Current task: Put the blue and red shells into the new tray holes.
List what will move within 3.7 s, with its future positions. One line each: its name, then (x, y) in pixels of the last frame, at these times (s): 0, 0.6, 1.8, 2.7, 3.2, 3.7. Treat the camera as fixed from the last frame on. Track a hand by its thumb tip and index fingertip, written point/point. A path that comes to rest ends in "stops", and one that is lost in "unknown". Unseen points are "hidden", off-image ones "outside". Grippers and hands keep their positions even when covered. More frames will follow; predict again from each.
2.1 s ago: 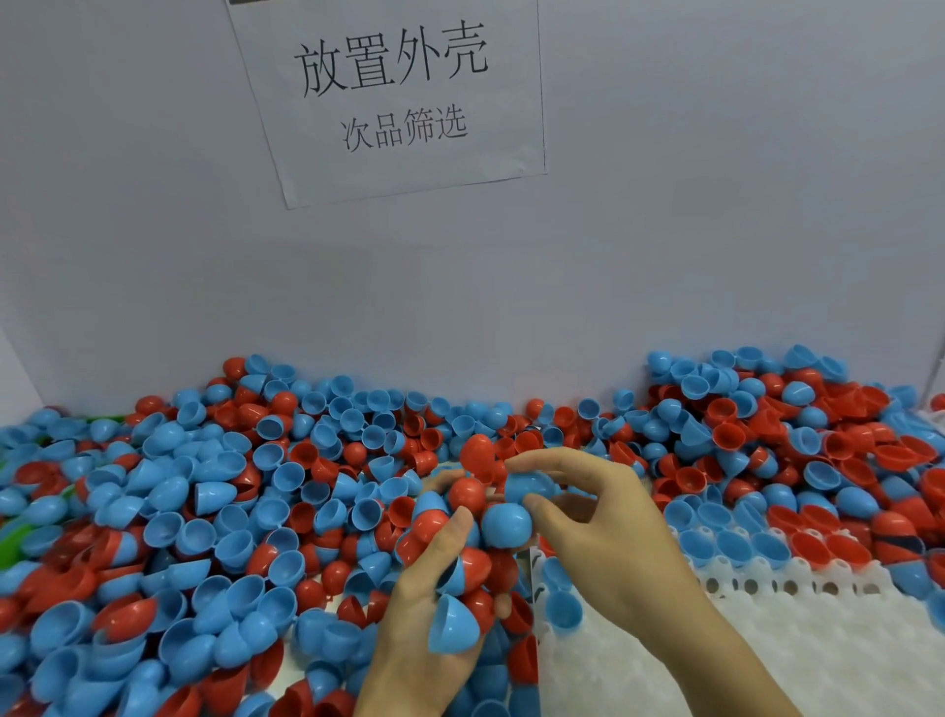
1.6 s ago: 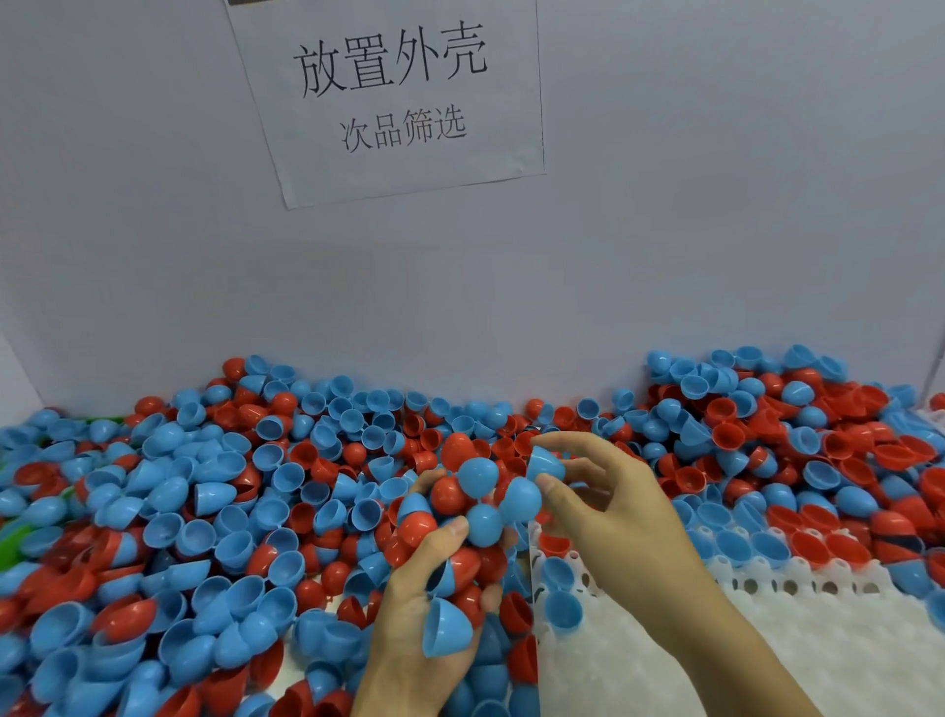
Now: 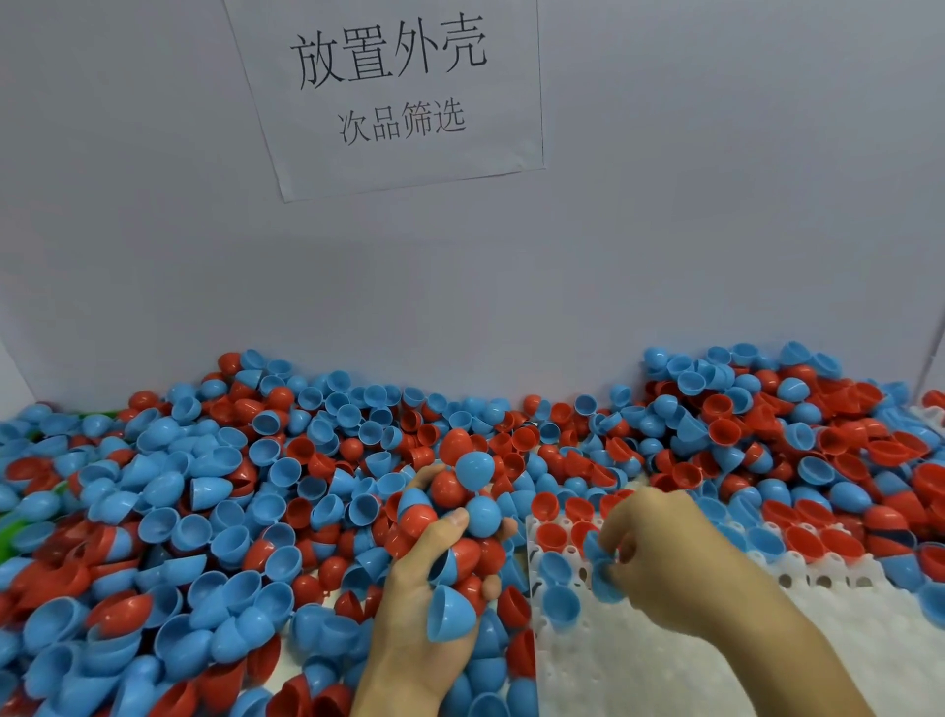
blue shell: (605, 579) (602, 607) stops
blue shell: (481, 516) (479, 518) (510, 526) (510, 542) (649, 560) (643, 607)
left hand: (476, 514)/(468, 474) (479, 519)/(464, 472) (489, 522)/(474, 470) (500, 533)/(497, 489) (496, 527)/(478, 469) (485, 525)/(478, 469)
right hand: (606, 567)/(593, 559) (581, 553)/(579, 547) (487, 541)/(490, 547) (504, 521)/(483, 513) (655, 550)/(624, 534) (641, 583)/(633, 578)

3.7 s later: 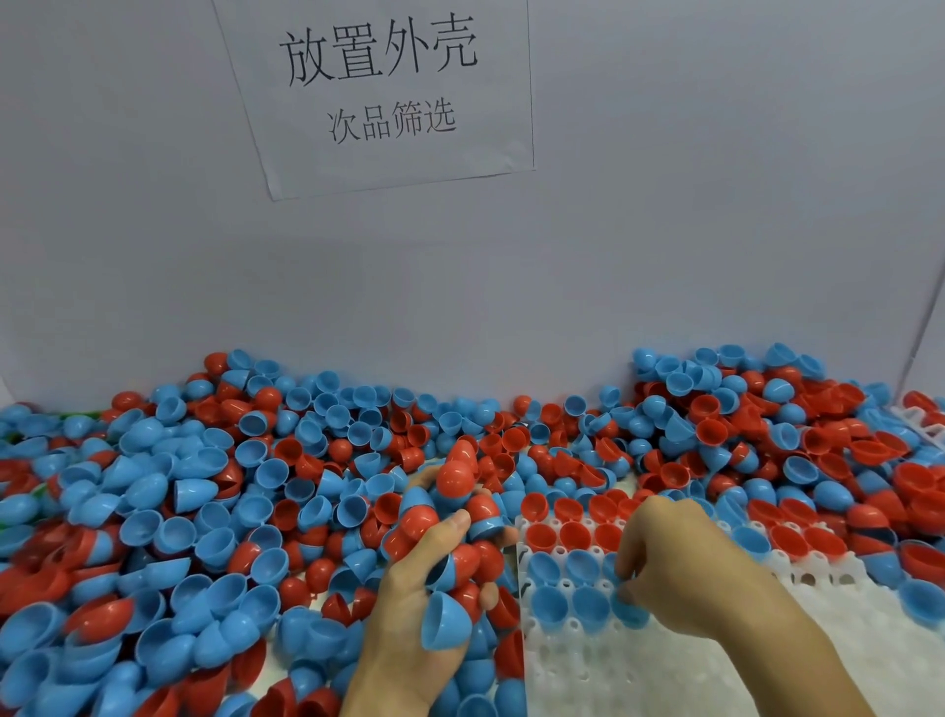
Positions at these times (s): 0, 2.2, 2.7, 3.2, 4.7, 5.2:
handful of blue and red shells: (446, 543) hidden hidden (453, 555) (453, 555) (458, 563)
red shell: (455, 479) (495, 518) (493, 505) (558, 479) hidden hidden
blue shell: hidden hidden hidden hidden (461, 494) (512, 472)
right hand: (629, 582)/(621, 577) (499, 498)/(488, 497) (499, 514)/(466, 501) (552, 503)/(539, 484) (600, 567)/(581, 549) unknown

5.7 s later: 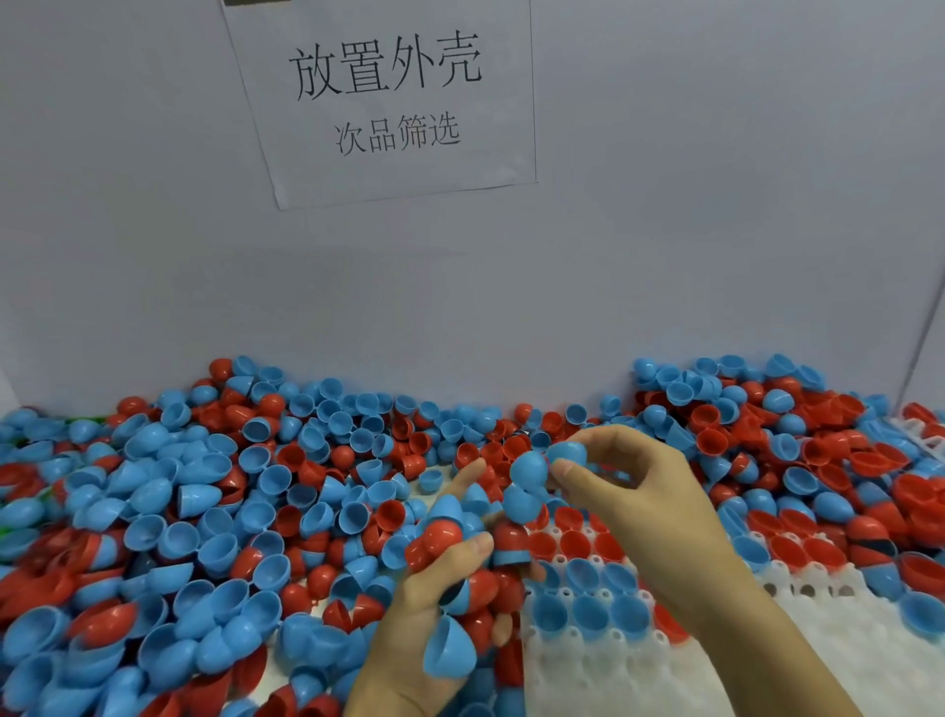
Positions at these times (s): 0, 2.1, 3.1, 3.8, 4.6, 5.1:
handful of blue and red shells: (464, 579) (452, 568) (438, 566) (432, 561) (452, 570) (463, 577)
blue shell: (565, 460) (715, 621) hidden (698, 628) stops
red shell: (511, 538) (486, 521) (477, 519) (467, 516) (500, 526) (526, 519)
blue shell: (449, 649) (437, 624) (431, 625) (436, 620) (451, 637) (456, 642)
left hand: (501, 557)/(496, 475) (466, 521)/(471, 482) (469, 522)/(473, 491) (470, 543)/(479, 529) (489, 544)/(491, 483) (502, 553)/(504, 492)
right hand: (552, 458)/(555, 451) (714, 595)/(700, 600) (570, 594)/(587, 608) (451, 385)/(437, 340) (499, 548)/(477, 508) (516, 507)/(507, 502)

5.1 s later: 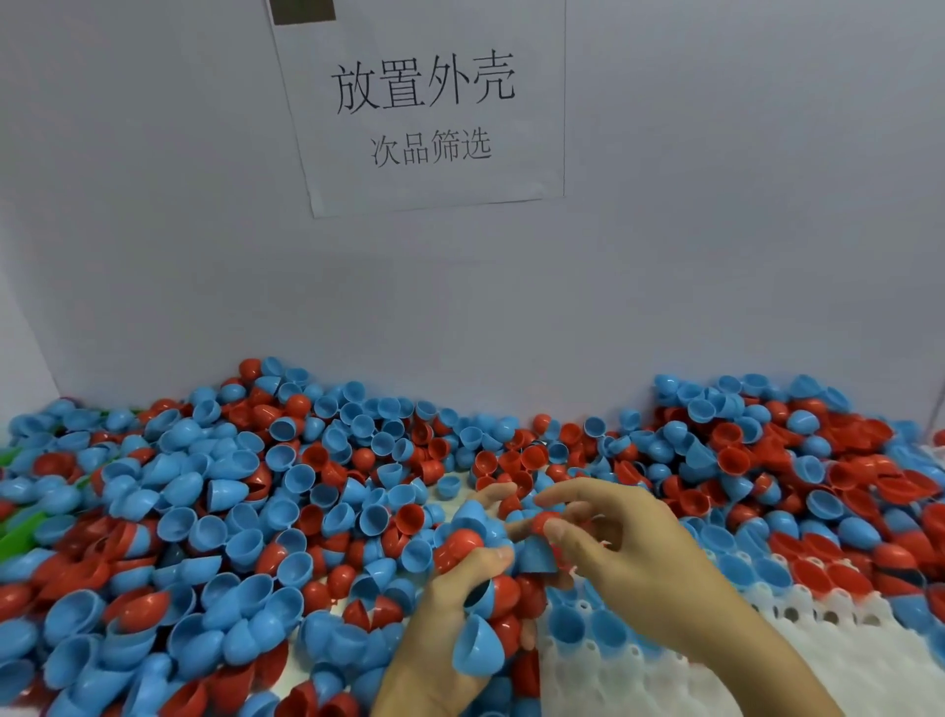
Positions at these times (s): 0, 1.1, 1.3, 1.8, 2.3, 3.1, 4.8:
red shell: (548, 529) (360, 278) (130, 333) hidden hidden hidden hidden
blue shell: (534, 557) (522, 548) (522, 547) (537, 552) (586, 532) (562, 545) (633, 553)
blue shell: (477, 648) (476, 640) (475, 641) (469, 660) (475, 642) (498, 651) (474, 660)
left hand: (525, 562)/(526, 502) (520, 560)/(518, 495) (521, 558)/(519, 499) (522, 573)/(527, 505) (523, 563)/(523, 500) (550, 571)/(565, 564) (531, 563)/(542, 526)
right hand: (538, 517)/(530, 511) (553, 493)/(550, 344) (538, 507)/(524, 427) (531, 561)/(516, 520) (599, 516)/(582, 542) (561, 531)/(553, 537) (632, 525)/(600, 514)

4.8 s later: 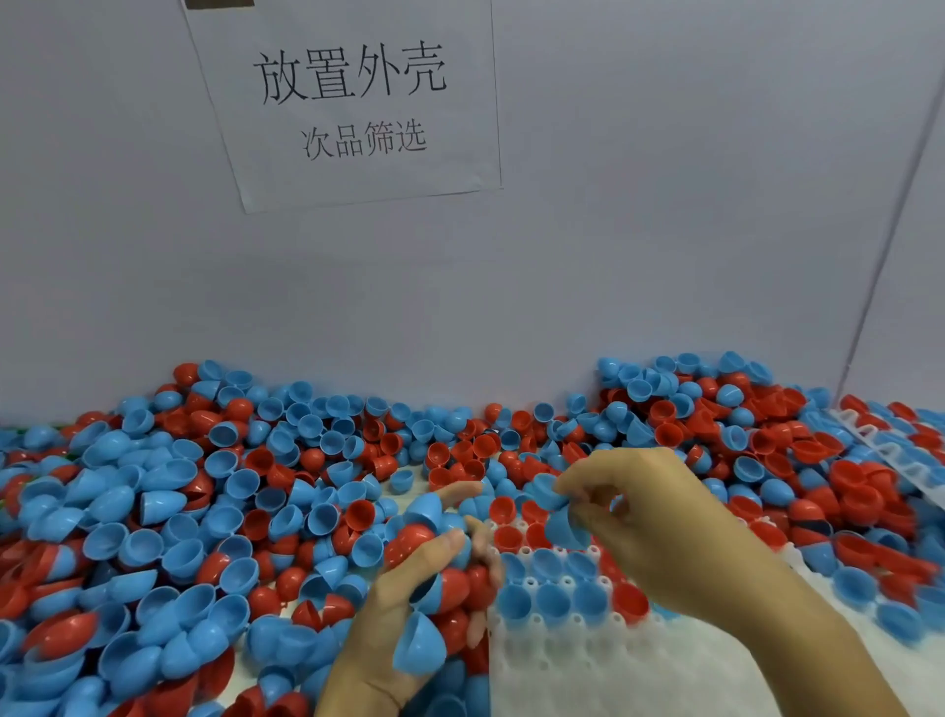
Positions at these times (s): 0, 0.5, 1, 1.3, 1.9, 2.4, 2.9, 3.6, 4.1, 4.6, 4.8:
handful of blue and red shells: (437, 578) (458, 538) (483, 491) (506, 500) (509, 499) (498, 495) (517, 509) (526, 516) stops
blue shell: (567, 526) (725, 559) (704, 594) stops
blue shell: (419, 645) (459, 600) (506, 548) (536, 526) (555, 514) (579, 525) (623, 511) (753, 569) (743, 599) stops
right hand: (568, 501)/(539, 493) (718, 537)/(699, 542) (711, 580)/(693, 583) (709, 583)/(693, 585) (622, 489)/(600, 483) (558, 494)/(534, 485) (611, 490)/(574, 478) (732, 558)/(720, 543) (728, 585)/(706, 569) (718, 584)/(704, 571) (728, 583)/(709, 563)

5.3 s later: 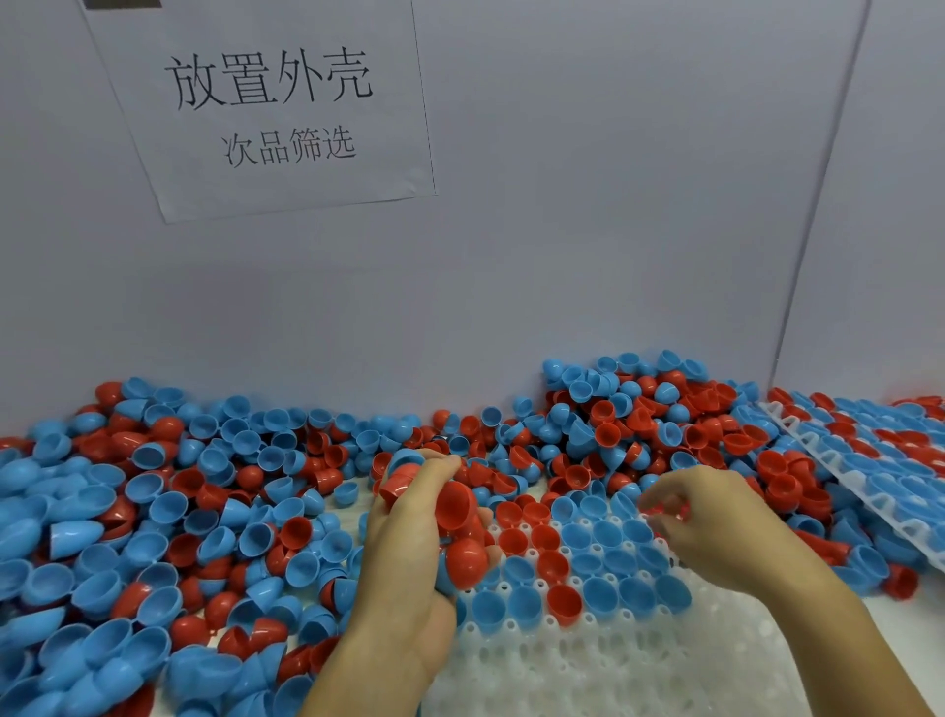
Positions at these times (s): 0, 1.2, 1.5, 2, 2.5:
right hand: (649, 515)/(632, 499) (595, 513)/(579, 488) (566, 503)/(554, 478) stops

